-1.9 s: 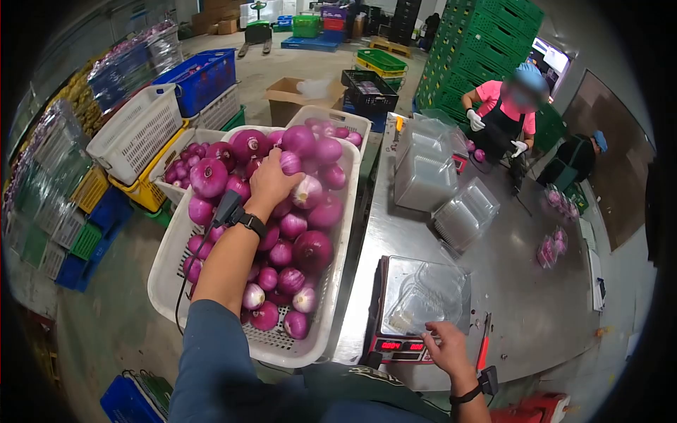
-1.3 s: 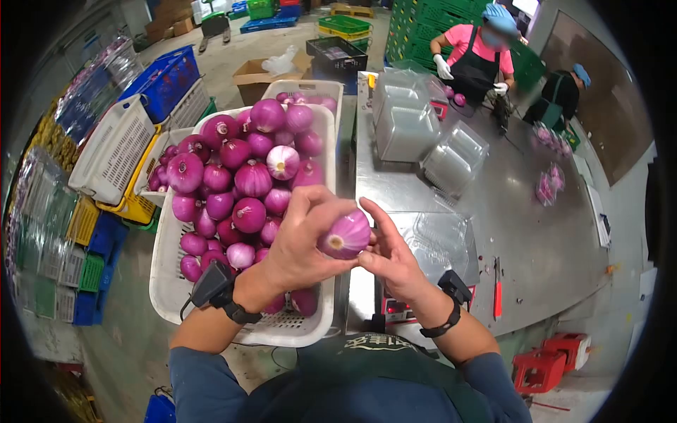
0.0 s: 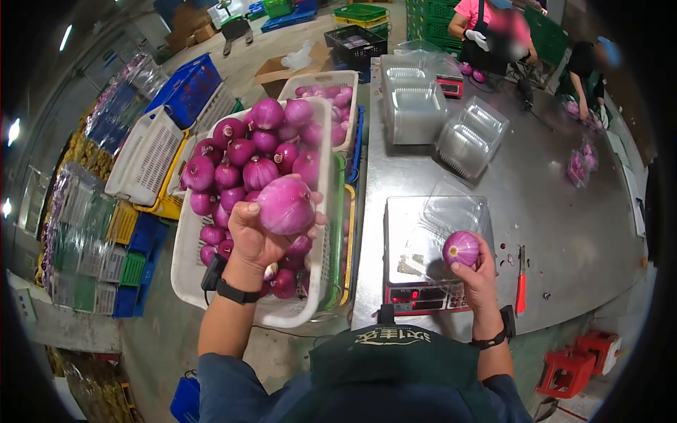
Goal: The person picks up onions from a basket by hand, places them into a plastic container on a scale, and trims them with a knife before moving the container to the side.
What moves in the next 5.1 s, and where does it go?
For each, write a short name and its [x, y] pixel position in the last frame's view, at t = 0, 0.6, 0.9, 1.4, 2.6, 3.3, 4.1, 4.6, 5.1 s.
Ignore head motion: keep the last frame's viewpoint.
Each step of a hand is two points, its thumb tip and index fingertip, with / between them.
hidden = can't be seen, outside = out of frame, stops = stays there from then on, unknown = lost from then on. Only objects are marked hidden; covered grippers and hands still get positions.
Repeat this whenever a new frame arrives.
pale purple onion: [286, 205] [399, 270] [397, 266] [397, 274] [506, 325] [463, 275] [432, 254] [428, 258] [428, 258]
red-handled knife: [521, 281] [521, 281] [521, 281] [522, 273] [489, 339] [549, 280] [536, 279] stops
left hand: [255, 206]/[299, 175] [367, 274]/[408, 223] [370, 256]/[408, 230] [377, 265]/[407, 241] [518, 326]/[522, 308] [477, 303]/[467, 246] [443, 271]/[443, 237] [392, 257]/[381, 245] [412, 273]/[405, 262]
right hand: [452, 266]/[467, 232] [456, 267]/[468, 235] [466, 264]/[479, 237] [518, 287]/[525, 283] [505, 348]/[524, 318] [529, 289]/[541, 279] [463, 271]/[473, 242] [497, 233]/[500, 228] [484, 223]/[491, 199]

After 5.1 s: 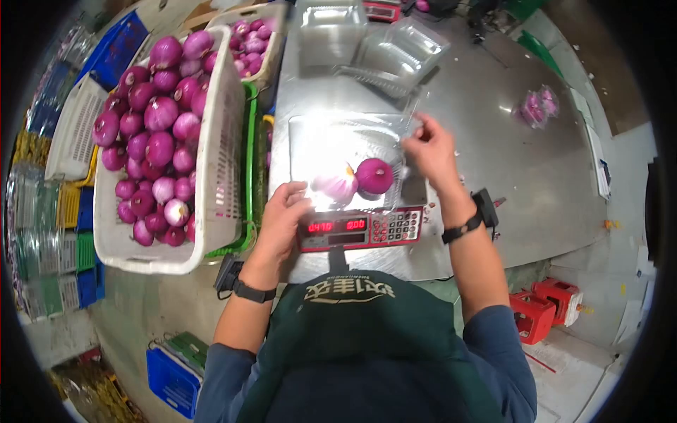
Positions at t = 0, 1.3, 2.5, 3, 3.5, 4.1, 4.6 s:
small red onion: [373, 177] [506, 142] hidden hidden hidden hidden hidden
pale purple onion: [334, 184] [497, 125] hidden hidden hidden hidden hidden
clear plastic clamshell container: [358, 159] [497, 133] [523, 110] stops
clear plastic clamshell container: hidden [408, 52] [400, 53] [401, 52] [399, 52] [399, 51] [384, 45]
left hand: [310, 200]/[306, 188] [364, 262]/[359, 257] [291, 311]/[293, 305] [287, 326]/[288, 319] [289, 306]/[291, 309] [157, 186]/[147, 172] [211, 148]/[192, 121]
right hand: [405, 141]/[415, 114] [512, 144]/[503, 150] [390, 63]/[399, 62] [391, 63]/[402, 64] [389, 64]/[400, 65] [387, 62]/[399, 67] [370, 87]/[388, 86]

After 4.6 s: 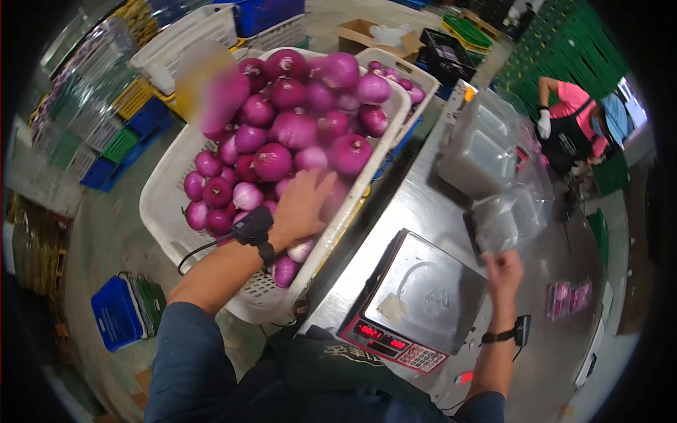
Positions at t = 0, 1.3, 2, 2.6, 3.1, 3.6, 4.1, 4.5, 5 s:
large dark red onion: [332, 199] [456, 339] [422, 312] [422, 311] [422, 311] [432, 322] [470, 339] [516, 331] [552, 308]
clear plastic clamshell container: [513, 217] [439, 302] [430, 304] [427, 299] [435, 326] [441, 331] [474, 347] [516, 336] [552, 311]
left hand: [334, 215]/[332, 175] [392, 326]/[382, 296] [389, 310]/[385, 299] [376, 309]/[370, 299] [379, 324]/[379, 322] [396, 335]/[401, 314] [439, 346]/[443, 328] [444, 330]/[445, 313] unknown
right hand: [486, 257]/[498, 264] [502, 357]/[472, 333] [420, 334]/[448, 314] [479, 296]/[481, 290] [440, 367]/[465, 333] [443, 364]/[447, 355] [480, 363]/[483, 345] [525, 344]/[515, 338] unknown

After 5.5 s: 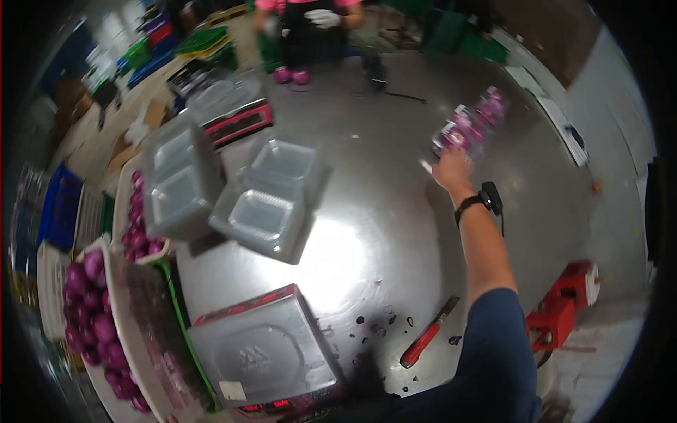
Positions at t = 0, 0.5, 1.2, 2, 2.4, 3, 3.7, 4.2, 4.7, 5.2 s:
large dark red onion: [454, 139] [443, 165] [443, 165] [443, 165] [443, 165] hidden hidden hidden hidden hidden
large pale purple onion: [120, 325] [120, 325] [120, 325] [105, 336] [118, 417] outside outside outside outside outside
red-handled knife: [427, 334] [427, 334] [427, 334] [427, 334] [427, 334] [427, 334] [434, 333] outside outside [428, 347]
clear plastic clamshell container: [453, 142] [442, 168] [442, 168] [442, 168] [442, 168] hidden hidden hidden hidden hidden
clear plastic clamshell container: [271, 192] [269, 189] [236, 230] [242, 355] [225, 370] [236, 362] stops
left hand: [173, 416]/[159, 422] outside [120, 384]/[105, 369] [113, 344]/[94, 322] [97, 410]/[103, 392] outside outside outside outside outside
right hand: [430, 162]/[434, 151] [235, 243]/[244, 241] [224, 351]/[229, 348] outside/[226, 422] outside outside [425, 359]/[437, 349] outside outside [417, 366]/[431, 357]

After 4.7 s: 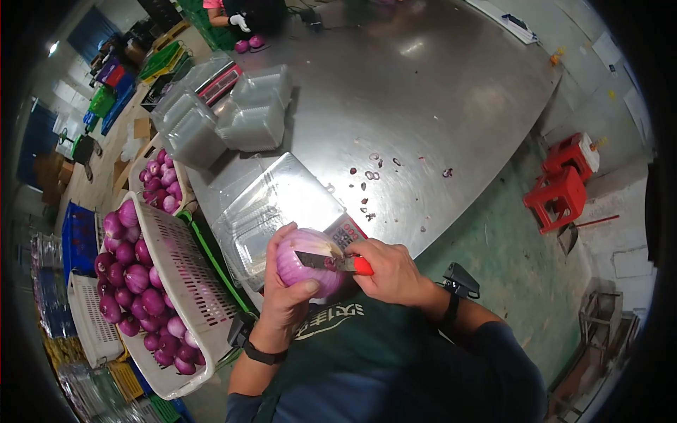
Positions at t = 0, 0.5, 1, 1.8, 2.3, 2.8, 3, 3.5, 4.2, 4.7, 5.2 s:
large pale purple onion: [310, 264] [287, 255] [266, 269] [246, 257] [239, 259] [239, 259] [239, 259] [287, 218] [389, 81] [401, 20] [401, 20]
red-handled knife: [347, 263] [420, 175] [422, 160] stops
clear plastic clamshell container: [252, 219] [252, 219] [252, 219] [258, 232] [283, 215] [278, 221] [287, 228] [309, 211] [395, 86] [401, 20] [401, 20]
left hand: [317, 284]/[293, 224] [294, 282]/[274, 218] [273, 296]/[243, 238] [247, 283]/[246, 286] [226, 301]/[224, 301] [244, 296]/[248, 289] [249, 289]/[253, 288] [270, 259]/[266, 251] [149, 259]/[140, 255] [130, 293]/[122, 301] [141, 270]/[122, 285]
right hand: [357, 270]/[350, 249] [414, 187]/[422, 174] [286, 302]/[271, 232] [254, 272]/[242, 227] [271, 192]/[278, 176] [279, 202]/[253, 180] [302, 254]/[278, 216] [330, 217]/[336, 194] [390, 77]/[396, 84] [234, 123]/[237, 120] [237, 109]/[247, 111]

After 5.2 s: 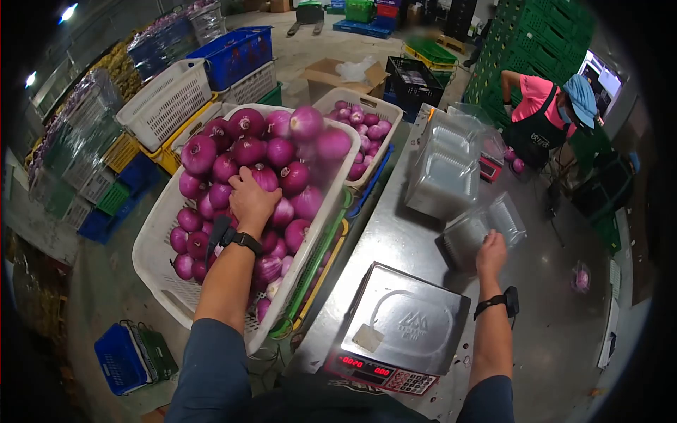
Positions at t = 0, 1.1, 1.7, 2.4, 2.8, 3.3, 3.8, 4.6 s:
large striped red onion: [262, 179] [380, 360] [415, 356] [415, 349] [415, 349] [440, 359] [501, 358] [583, 306]
clear plastic clamshell container: [487, 229] [416, 332] [416, 342] [414, 325] [402, 358] [442, 366] [504, 358] [582, 307]
left hand: [278, 192]/[244, 170] [356, 372]/[363, 356] [352, 339]/[346, 324] [361, 362]/[357, 347] [368, 361]/[366, 356] [385, 359]/[386, 344] [441, 360]/[440, 345] [167, 217]/[157, 207]
right hand: [493, 233]/[491, 239] [367, 390]/[407, 348] [434, 361]/[455, 344] [456, 306]/[461, 297] [433, 382]/[446, 347] [443, 380]/[450, 363] [499, 359]/[487, 354] [483, 246]/[483, 244]

